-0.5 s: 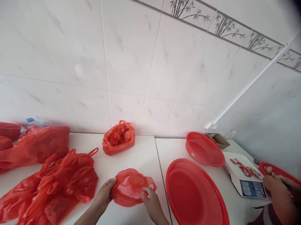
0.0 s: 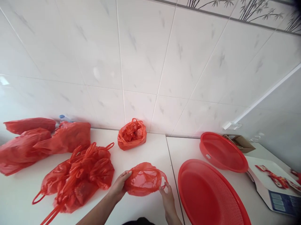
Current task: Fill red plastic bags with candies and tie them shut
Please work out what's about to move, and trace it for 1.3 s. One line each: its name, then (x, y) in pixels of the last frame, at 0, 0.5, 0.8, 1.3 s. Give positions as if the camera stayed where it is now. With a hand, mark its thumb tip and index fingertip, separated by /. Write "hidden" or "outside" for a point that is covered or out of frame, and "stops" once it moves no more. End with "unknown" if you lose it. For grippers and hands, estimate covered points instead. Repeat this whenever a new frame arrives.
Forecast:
left hand: (133, 172)/(133, 174) (129, 170)/(129, 172) (119, 174)/(118, 168) (113, 182)/(114, 175)
right hand: (161, 185)/(163, 181) (162, 179)/(164, 172) (162, 189)/(163, 182) (160, 189)/(160, 183)

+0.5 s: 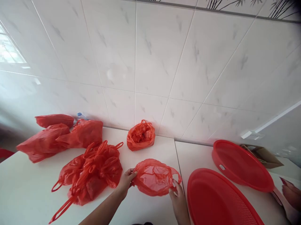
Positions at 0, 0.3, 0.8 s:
red plastic bag: (153, 178) (153, 182) (149, 182)
left hand: (138, 171)/(137, 173) (127, 174)/(127, 168) (121, 181)/(122, 174)
right hand: (170, 186)/(173, 178) (170, 196)/(171, 189) (168, 196)/(168, 189)

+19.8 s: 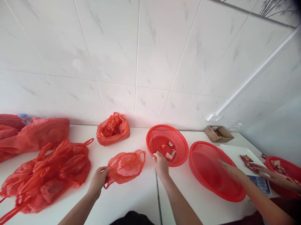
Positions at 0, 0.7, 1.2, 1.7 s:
red plastic basket: (167, 145) (168, 172) stops
red and white candy packets: (169, 155) (152, 178) (155, 174) (159, 159)
left hand: (112, 167)/(110, 169) (104, 169)/(100, 166) stops
right hand: (153, 159)/(151, 157) (157, 181)/(157, 175) (155, 182)/(153, 165) (155, 162)/(153, 160)

